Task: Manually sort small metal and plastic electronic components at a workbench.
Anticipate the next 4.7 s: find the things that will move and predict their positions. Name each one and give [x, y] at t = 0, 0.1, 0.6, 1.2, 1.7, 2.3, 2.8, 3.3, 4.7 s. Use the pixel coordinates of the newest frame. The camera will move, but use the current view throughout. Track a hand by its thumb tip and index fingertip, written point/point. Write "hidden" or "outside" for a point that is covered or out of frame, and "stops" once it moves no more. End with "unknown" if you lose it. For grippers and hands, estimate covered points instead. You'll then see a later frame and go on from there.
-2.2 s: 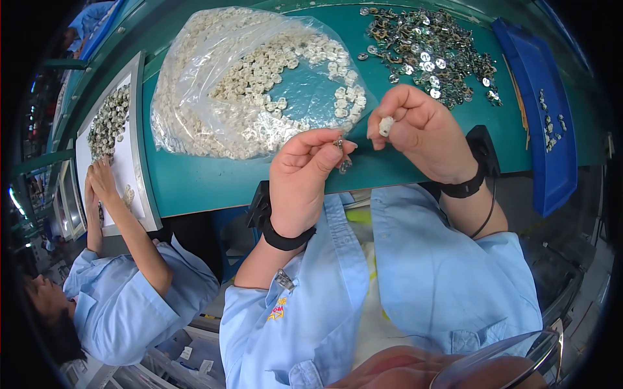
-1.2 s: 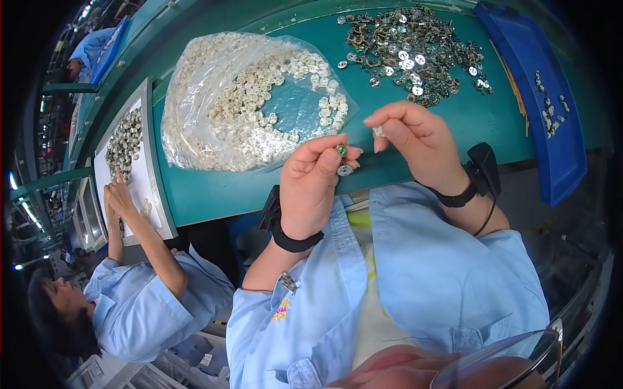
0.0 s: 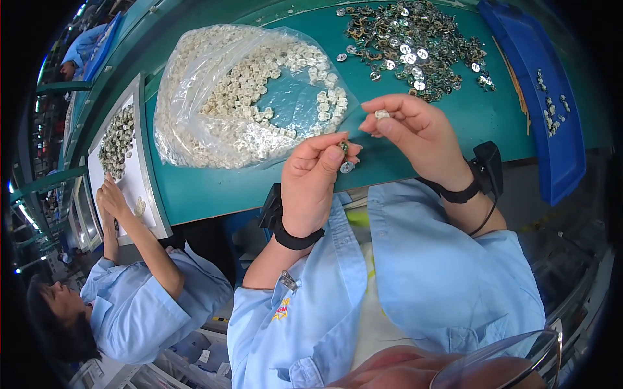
white plastic housing: [382, 115] [378, 117] [352, 146] [337, 147] [343, 140] [351, 151] hidden hidden hidden
left hand: [336, 150]/[345, 134] [336, 150]/[343, 135] [344, 158]/[339, 143] [338, 158]/[333, 151] [337, 140]/[341, 135] [339, 144]/[344, 126] [300, 139]/[304, 130] [297, 153]/[301, 143] [273, 183]/[252, 177]
right hand: [382, 123]/[366, 113] [383, 125]/[367, 114] [360, 157]/[353, 141] [352, 157]/[346, 150] [358, 143]/[349, 132] [355, 155]/[350, 141] [545, 104]/[549, 105] [385, 49]/[378, 28] [258, 167]/[249, 153]

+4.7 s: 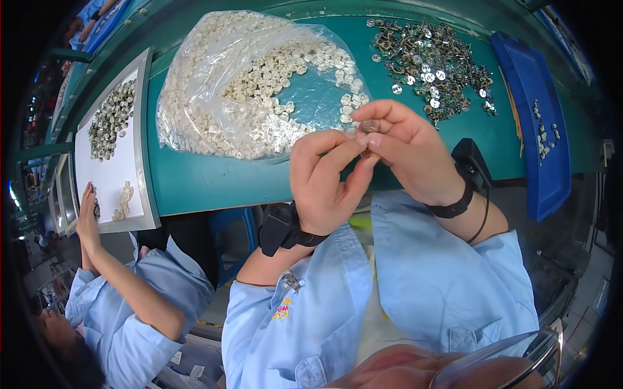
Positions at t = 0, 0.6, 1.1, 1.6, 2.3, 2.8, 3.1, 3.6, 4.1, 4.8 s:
small circuit board with metal disc: [368, 134] [295, 158] [268, 176] [316, 148] [427, 143] [428, 153] [427, 154] [421, 146] [422, 146] hidden
white plastic housing: hidden hidden hidden [355, 104] [435, 133] [430, 148] [428, 149] [416, 134] [421, 135] hidden
left hand: [369, 158]/[361, 146] [287, 152]/[293, 138] [253, 169]/[262, 156] [311, 148]/[313, 127] [422, 142]/[417, 128] [426, 157]/[425, 150] [423, 158]/[422, 152] [414, 142]/[411, 138] [409, 128]/[411, 127] [415, 131]/[414, 115]
right hand: [372, 137]/[360, 122] [335, 133]/[324, 115] [274, 115]/[274, 106] [360, 110]/[345, 99] [438, 144]/[439, 127] [433, 156]/[443, 149] [432, 158]/[441, 150] [424, 150]/[429, 138] [419, 144]/[427, 125] [489, 109]/[491, 100]

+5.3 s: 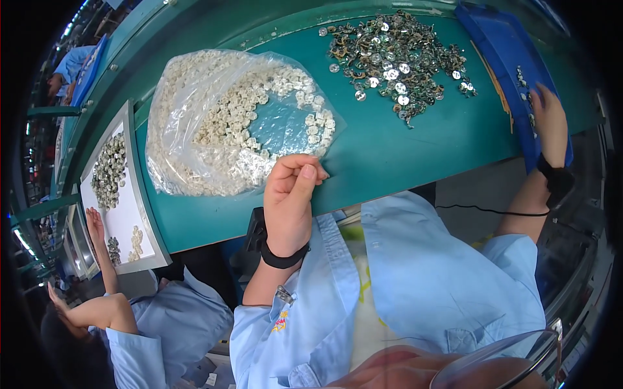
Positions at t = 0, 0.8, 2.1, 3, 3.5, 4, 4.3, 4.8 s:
small circuit board with metal disc: hidden hidden hidden [409, 17] outside outside [358, 2] [358, 21]
left hand: [309, 170]/[314, 160] [294, 219]/[299, 204] [322, 221]/[323, 200] [399, 25]/[392, 18] [360, 8]/[356, 8] [352, 3]/[357, 2] [361, 24]/[362, 20] [353, 27]/[351, 20]
right hand: [530, 93]/[533, 85] [393, 47]/[392, 48] [393, 47]/[379, 51] [428, 30]/[412, 11] outside outside outside [366, 22]/[352, 7]

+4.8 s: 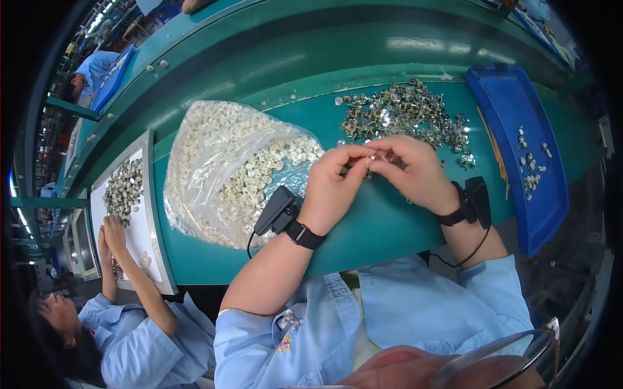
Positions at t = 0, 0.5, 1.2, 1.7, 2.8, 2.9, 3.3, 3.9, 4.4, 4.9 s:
small circuit board with metal disc: [373, 159] [377, 146] [379, 152] [381, 158] [388, 161] [390, 163] [385, 162] [381, 155] [377, 157] [373, 160]
small circuit board with metal disc: [369, 173] [370, 167] [370, 173] hidden hidden hidden [364, 177] [384, 168] [376, 171] [367, 173]
left hand: [367, 164]/[367, 154] [369, 158]/[370, 147] [373, 155]/[376, 151] [376, 167]/[371, 165] [387, 171]/[388, 154] [389, 169]/[387, 147] [381, 154]/[361, 125] [374, 152]/[365, 133] [378, 164]/[380, 158] [366, 158]/[364, 158]
right hand: [379, 164]/[370, 145] [386, 157]/[382, 135] [389, 154]/[384, 144] [389, 156]/[384, 156] [404, 158]/[395, 149] [402, 166]/[392, 153] [392, 166]/[390, 149] [391, 162]/[385, 148] [392, 160]/[387, 150] [386, 168]/[382, 156]

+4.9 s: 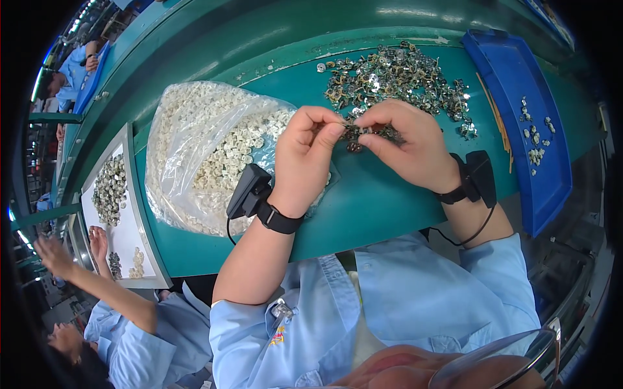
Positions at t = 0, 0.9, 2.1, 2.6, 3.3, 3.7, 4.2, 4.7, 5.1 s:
small circuit board with metal disc: [351, 129] [368, 130] [383, 213] [275, 335] [222, 336] [258, 331] [294, 331] [295, 327] [296, 324]
white plastic housing: hidden hidden hidden hidden [227, 291] [266, 329] [293, 331] [288, 323] [298, 317]
small circuit board with metal disc: [354, 144] [355, 176] stops
left hand: [341, 127]/[339, 128] [357, 128]/[356, 120] [368, 222]/[373, 195] [269, 330]/[268, 313] [215, 337]/[215, 322] [252, 331]/[253, 318] [292, 331]/[282, 325] [296, 327]/[288, 327] [289, 317]/[293, 315]
right hand: [370, 139]/[362, 124] [380, 119]/[375, 109] [398, 205]/[386, 201] [301, 345]/[290, 346] [235, 298]/[230, 292] [273, 333]/[260, 326] [300, 334]/[294, 331] [304, 326]/[294, 335] [307, 318]/[297, 320]

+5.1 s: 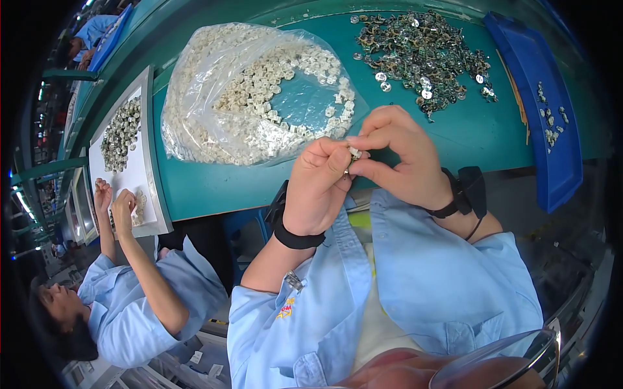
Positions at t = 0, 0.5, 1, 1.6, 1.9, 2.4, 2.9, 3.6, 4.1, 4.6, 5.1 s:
small circuit board with metal disc: [349, 165] [376, 172] hidden hidden hidden hidden hidden hidden hidden hidden hidden
white plastic housing: [354, 153] [375, 159] hidden hidden hidden hidden hidden hidden hidden hidden hidden
small circuit board with metal disc: [384, 110] [384, 110] [384, 110] [384, 110] [368, 129] [349, 151] [332, 154] [306, 152] [338, 155] [349, 159] [354, 160]
white plastic housing: hidden hidden hidden hidden hidden hidden hidden [256, 130] [295, 162] [321, 158] [330, 155]
left hand: [342, 152]/[347, 150] [362, 149]/[369, 130] [399, 119]/[403, 110] [347, 142]/[348, 132] [319, 165]/[312, 145] [292, 183]/[279, 154] [274, 184]/[273, 164] [232, 190]/[234, 172] [283, 181]/[275, 162] [319, 175]/[314, 158] [326, 170]/[321, 158]
right hand: [363, 163]/[356, 145] [378, 168]/[378, 150] [562, 108]/[563, 108] [415, 97]/[410, 88] [357, 138]/[351, 133] [312, 180]/[302, 177] [296, 189]/[288, 186] [266, 139]/[257, 132] [306, 168]/[296, 155] [333, 167]/[326, 160] [340, 165]/[335, 156]

